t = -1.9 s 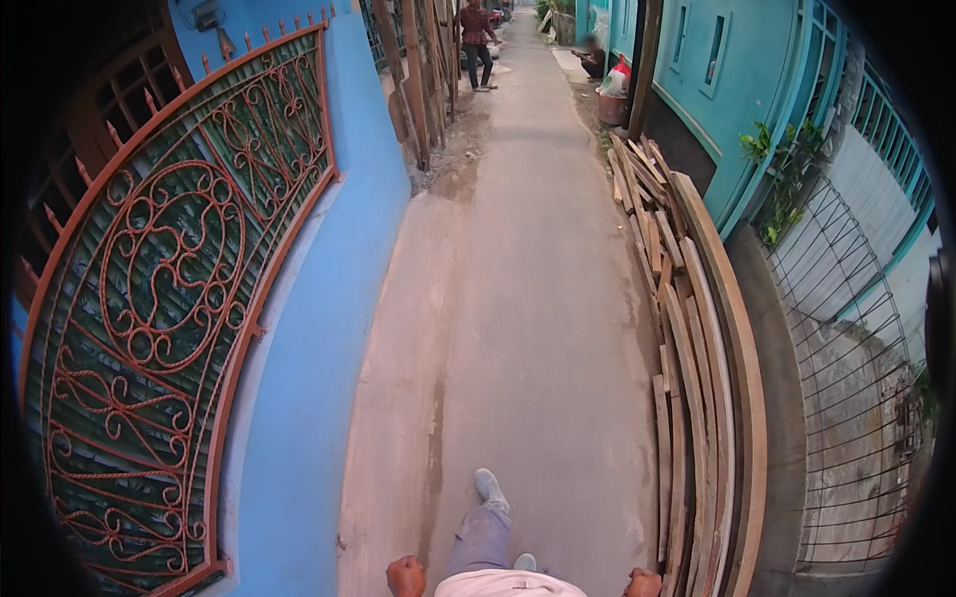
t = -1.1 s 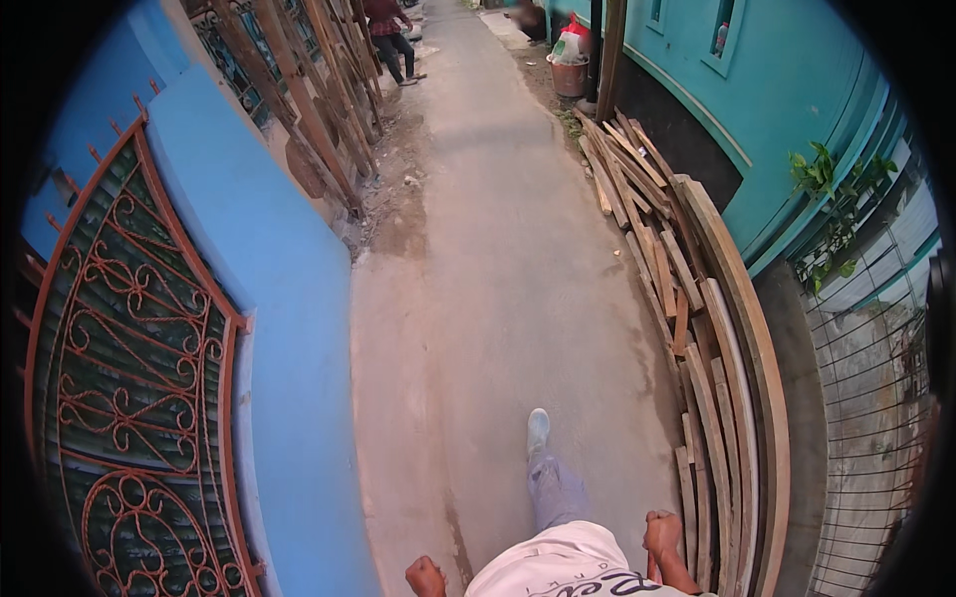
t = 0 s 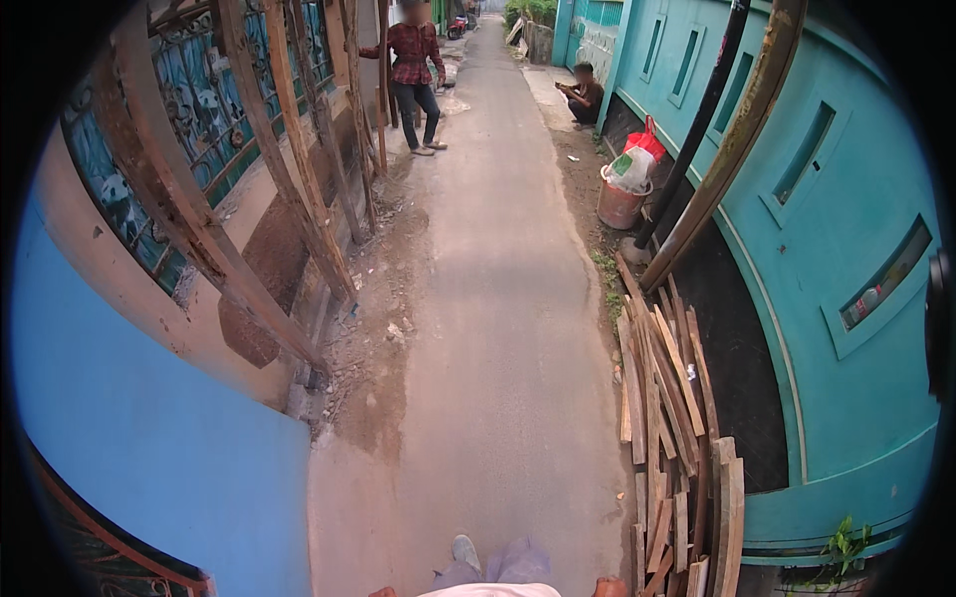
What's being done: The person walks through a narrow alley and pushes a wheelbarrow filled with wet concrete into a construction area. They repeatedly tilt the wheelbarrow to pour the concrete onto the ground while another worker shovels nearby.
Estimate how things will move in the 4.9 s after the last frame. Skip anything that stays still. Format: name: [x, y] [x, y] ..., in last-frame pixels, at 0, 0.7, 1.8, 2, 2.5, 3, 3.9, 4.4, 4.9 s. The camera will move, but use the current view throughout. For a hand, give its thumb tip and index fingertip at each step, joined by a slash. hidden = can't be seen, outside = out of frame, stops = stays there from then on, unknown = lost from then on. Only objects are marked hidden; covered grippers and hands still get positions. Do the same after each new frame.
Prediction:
left hand: [392, 590]/outside [405, 417]/[416, 428] [422, 235]/[431, 240] [431, 213]/[438, 217] [434, 182]/[441, 184] [432, 175]/[439, 177] [436, 142]/[440, 144] [445, 127]/[448, 130] [462, 115]/[464, 119]
right hand: [601, 567]/[599, 570] [607, 413]/[605, 422] [572, 237]/[571, 239] [569, 224]/[568, 224] [555, 193]/[553, 194] [543, 179]/[542, 180] [527, 138]/[526, 140] [526, 129]/[526, 131] [535, 122]/[535, 123]

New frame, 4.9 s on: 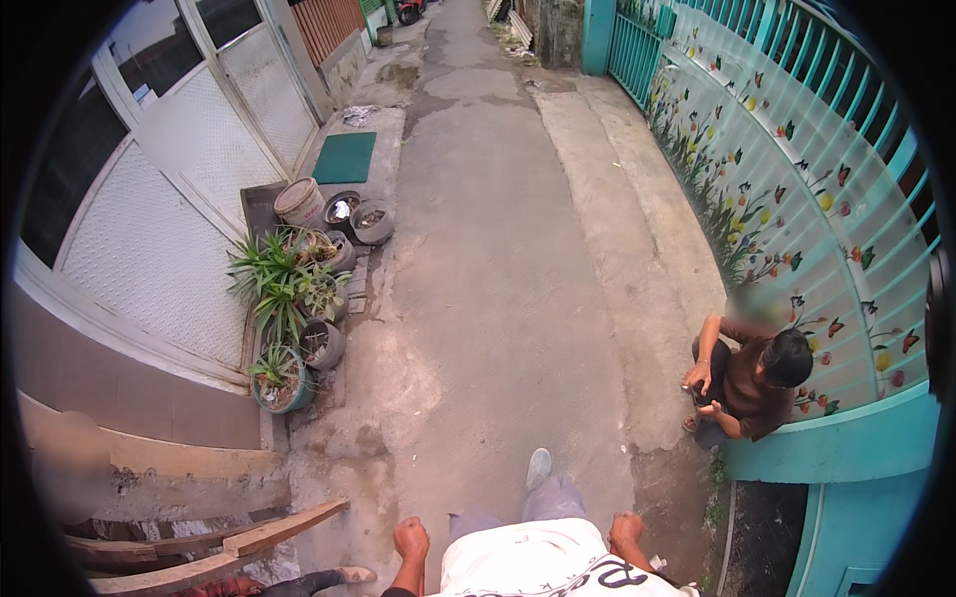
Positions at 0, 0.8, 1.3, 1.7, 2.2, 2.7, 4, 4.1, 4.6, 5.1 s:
orange two-wheeled wheelbarrow: hidden outside [535, 567] [551, 552] [559, 549] [586, 532] outside outside outside outside
left hand: [415, 520]/[424, 528] [501, 392]/[505, 401] [499, 332]/[502, 342] [515, 293]/[518, 305] [498, 302]/[495, 314] [554, 296]/[550, 306] [696, 462]/[702, 469] [692, 472]/[698, 478] [692, 537]/[695, 544] outside
right hand: [620, 515]/[617, 523] [584, 306]/[589, 312] [561, 291]/[566, 293] [423, 299]/[372, 275] [531, 371]/[485, 399] [518, 351]/[502, 359] [566, 387]/[552, 382] [564, 388]/[548, 385] [606, 425]/[591, 421] [610, 497]/[599, 493]

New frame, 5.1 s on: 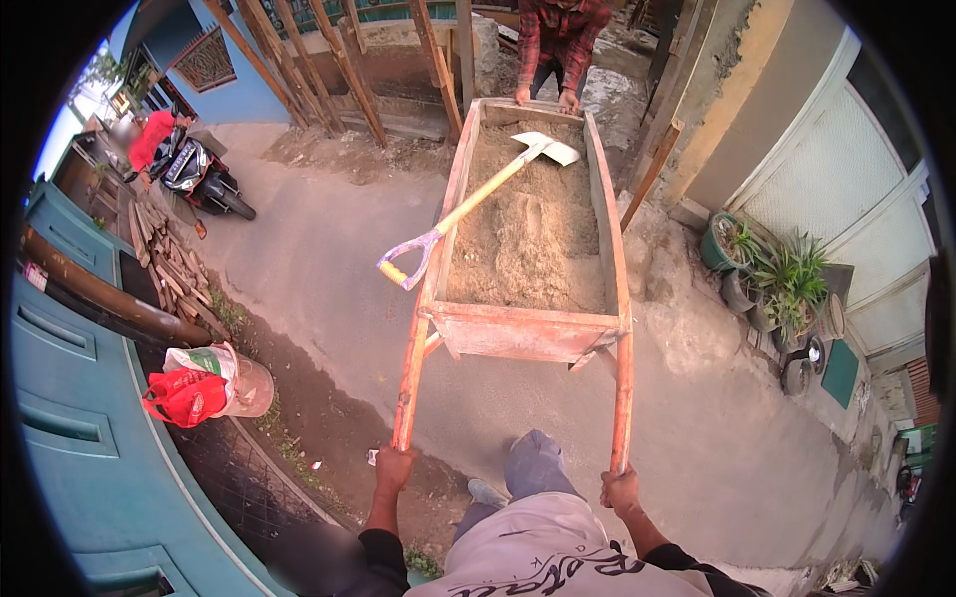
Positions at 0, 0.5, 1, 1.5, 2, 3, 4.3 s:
orange two-wheeled wheelbarrow: [527, 246] [538, 170] [534, 115] [569, 90] [585, 63] [605, 46] [609, 39]
left hand: [409, 454]/[402, 453] [419, 337]/[413, 336] [429, 207]/[426, 207] [468, 151]/[462, 155] [507, 107]/[501, 112] [538, 75]/[532, 78] [556, 53]/[549, 55]
right hand: [603, 478]/[611, 470] [587, 387]/[595, 382] [566, 268]/[573, 267] [587, 201]/[591, 203] [615, 142]/[618, 144] [623, 105]/[626, 108] [635, 80]/[637, 83]

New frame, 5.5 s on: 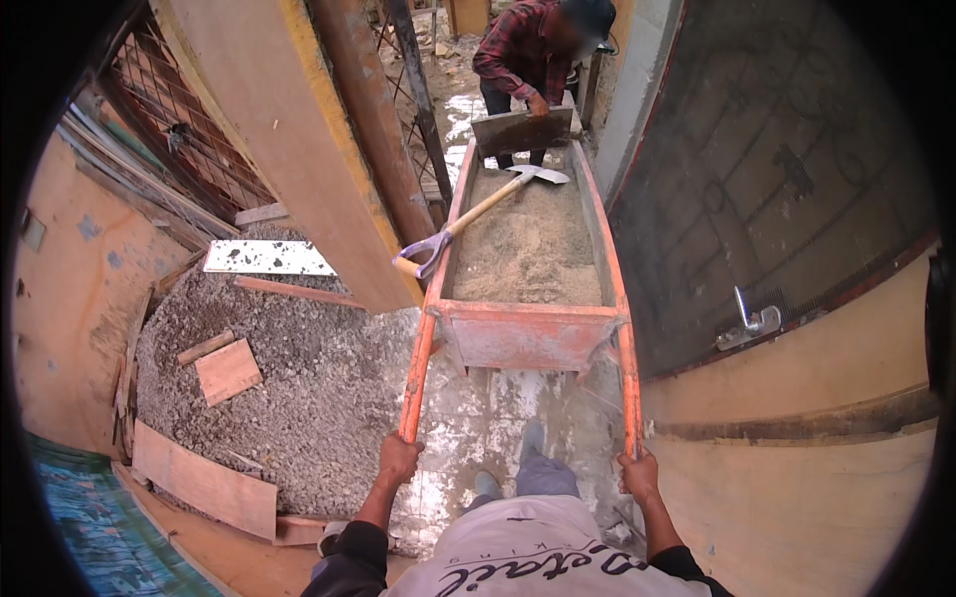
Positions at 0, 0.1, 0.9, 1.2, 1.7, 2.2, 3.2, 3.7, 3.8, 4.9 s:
orange two-wheeled wheelbarrow: [527, 266] [530, 267] [514, 287] [522, 267] [524, 258] [525, 244] [538, 229] [512, 245] [508, 256] [526, 212]
left hand: [418, 443]/[412, 442] [421, 443]/[415, 443] [430, 444]/[419, 444] [430, 437]/[419, 438] [426, 430]/[418, 429] [416, 389]/[410, 392] [404, 313]/[397, 320] [388, 313]/[388, 323] [389, 302]/[396, 311] [304, 362]/[324, 332]
right hand: [621, 455]/[626, 452] [622, 454]/[626, 451] [630, 454]/[634, 451] [627, 452]/[632, 453] [629, 445]/[631, 445] [647, 404]/[651, 410] [676, 313]/[685, 336] [710, 305]/[700, 314] [721, 314]/[709, 317] [764, 395]/[756, 364]

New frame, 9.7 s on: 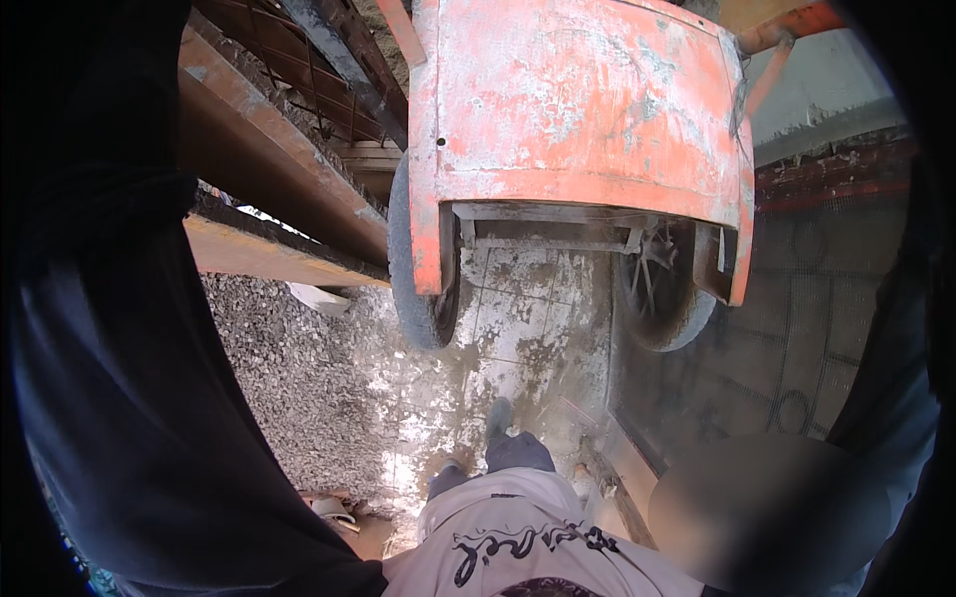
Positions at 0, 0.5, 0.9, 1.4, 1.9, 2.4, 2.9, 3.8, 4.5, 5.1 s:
orange two-wheeled wheelbarrow: hidden hidden [578, 509] outside [548, 573] [557, 565] [569, 596] outside outside outside

